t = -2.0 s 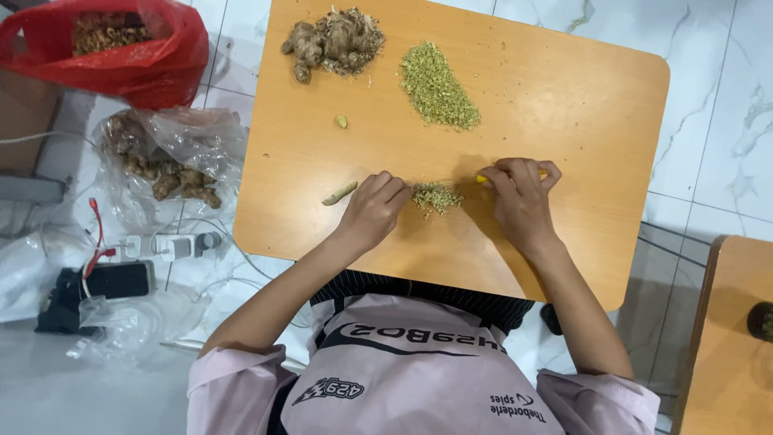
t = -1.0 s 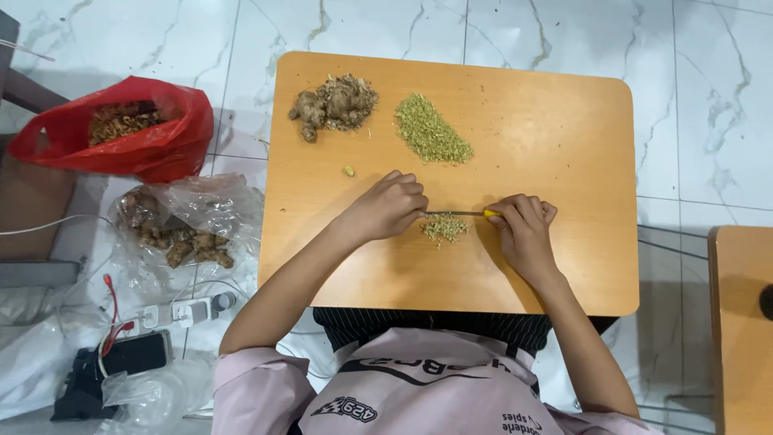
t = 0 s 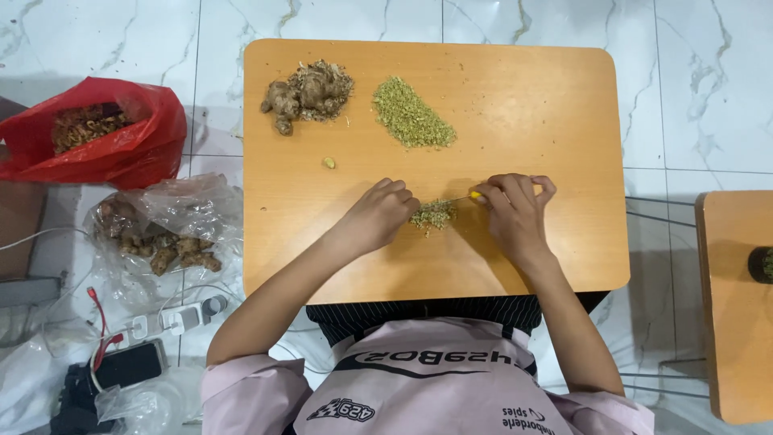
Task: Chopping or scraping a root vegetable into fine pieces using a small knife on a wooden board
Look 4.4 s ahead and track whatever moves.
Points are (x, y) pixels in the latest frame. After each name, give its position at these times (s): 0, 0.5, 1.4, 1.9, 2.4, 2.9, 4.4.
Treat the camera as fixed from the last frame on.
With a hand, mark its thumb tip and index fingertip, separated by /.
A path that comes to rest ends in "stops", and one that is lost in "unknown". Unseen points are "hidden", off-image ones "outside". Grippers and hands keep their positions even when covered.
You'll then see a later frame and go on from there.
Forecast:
left hand: (398, 217)/(405, 216) (392, 217)/(402, 212) (396, 197)/(396, 194) (398, 197)/(401, 199) (393, 199)/(400, 204) (396, 202)/(401, 203) (391, 196)/(398, 198)
right hand: (477, 193)/(475, 190) (466, 181)/(467, 180) (466, 187)/(468, 183) (475, 195)/(474, 194) (474, 206)/(475, 203) (477, 192)/(477, 191) (473, 199)/(477, 197)

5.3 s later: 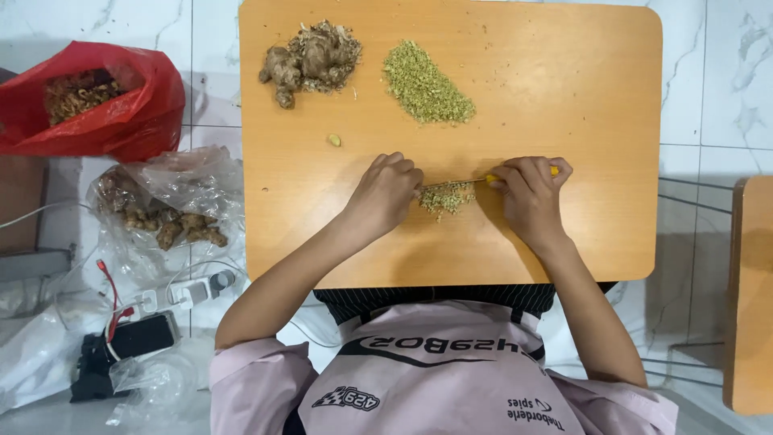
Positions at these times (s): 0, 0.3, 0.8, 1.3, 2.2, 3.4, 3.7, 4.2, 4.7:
small knife with yellow handle: (487, 179) (486, 186) (485, 194) (486, 201) (489, 184) (493, 189) (493, 187) (492, 178) (485, 172)
left hand: (414, 193)/(413, 191) (413, 192)/(410, 191) (414, 193)/(409, 192) (419, 196)/(413, 196) (419, 201)/(414, 199) (415, 204)/(412, 204) (414, 205)/(410, 203) (414, 204)/(410, 204) (415, 208)/(411, 209)
right hand: (491, 173)/(494, 172) (488, 186)/(493, 182) (487, 190)/(491, 190) (489, 196)/(493, 194) (495, 177)/(497, 181) (507, 178)/(499, 187) (507, 177)/(499, 187) (504, 165)/(495, 175) (493, 160)/(490, 166)

